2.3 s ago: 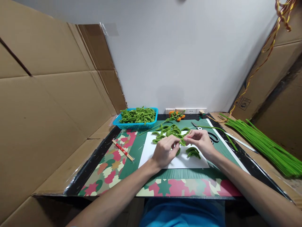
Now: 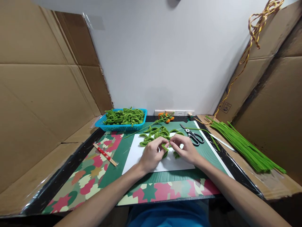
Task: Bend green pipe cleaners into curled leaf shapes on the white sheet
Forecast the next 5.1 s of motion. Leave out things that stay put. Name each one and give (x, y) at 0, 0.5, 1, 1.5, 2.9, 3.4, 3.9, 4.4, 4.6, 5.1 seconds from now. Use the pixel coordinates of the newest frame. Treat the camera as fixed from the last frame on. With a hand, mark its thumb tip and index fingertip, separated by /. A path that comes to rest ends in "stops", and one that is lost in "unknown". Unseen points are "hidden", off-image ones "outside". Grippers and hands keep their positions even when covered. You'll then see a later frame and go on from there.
right hand: (169, 142)/(170, 146) (177, 141)/(175, 142) (177, 140)/(175, 142) (177, 142)/(175, 144) (172, 141)/(173, 148) (172, 141)/(173, 149) (171, 142)/(173, 148) (171, 142)/(172, 148) (171, 141)/(171, 149) (171, 144)/(172, 150)

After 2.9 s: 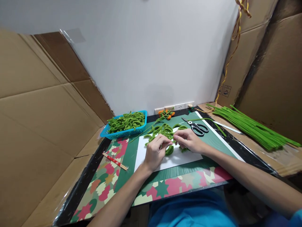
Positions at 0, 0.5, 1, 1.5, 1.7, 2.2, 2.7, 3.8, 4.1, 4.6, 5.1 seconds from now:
left hand: (171, 142)/(171, 144) (170, 141)/(169, 145) (171, 142)/(170, 146) (169, 140)/(169, 145) (169, 140)/(169, 146) (172, 140)/(171, 142) (174, 140)/(172, 142) (175, 141)/(173, 139) (174, 140)/(172, 137) stops

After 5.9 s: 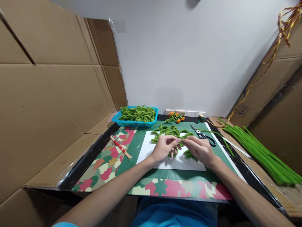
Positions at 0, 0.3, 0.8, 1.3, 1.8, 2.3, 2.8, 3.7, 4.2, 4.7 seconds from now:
right hand: (186, 143)/(182, 141) (186, 142)/(183, 143) (186, 139)/(183, 138) (183, 141)/(188, 144) (184, 142)/(183, 144) (185, 141)/(184, 143) (185, 142)/(183, 144) (185, 144)/(182, 144) (184, 142)/(184, 145) (185, 141)/(186, 149)

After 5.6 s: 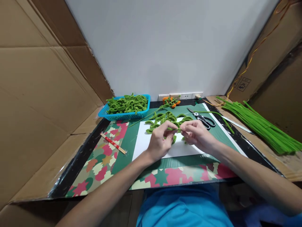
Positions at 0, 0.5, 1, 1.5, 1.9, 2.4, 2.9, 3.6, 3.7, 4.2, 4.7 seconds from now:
left hand: (177, 131)/(177, 130) (183, 132)/(177, 131) (177, 128)/(172, 129) (179, 128)/(176, 129) (180, 128)/(177, 129) (181, 129)/(177, 131) (183, 131)/(179, 132) (183, 131)/(180, 135) (184, 130)/(180, 134) (182, 130)/(178, 133) (181, 129)/(177, 135)
right hand: (180, 127)/(183, 133) (183, 132)/(184, 137) (178, 126)/(178, 132) (181, 130)/(178, 130) (182, 130)/(179, 131) (181, 133)/(181, 135) (182, 135)/(184, 139) (184, 134)/(184, 139) (184, 134)/(184, 138) (182, 133)/(181, 135) (181, 133)/(182, 136)

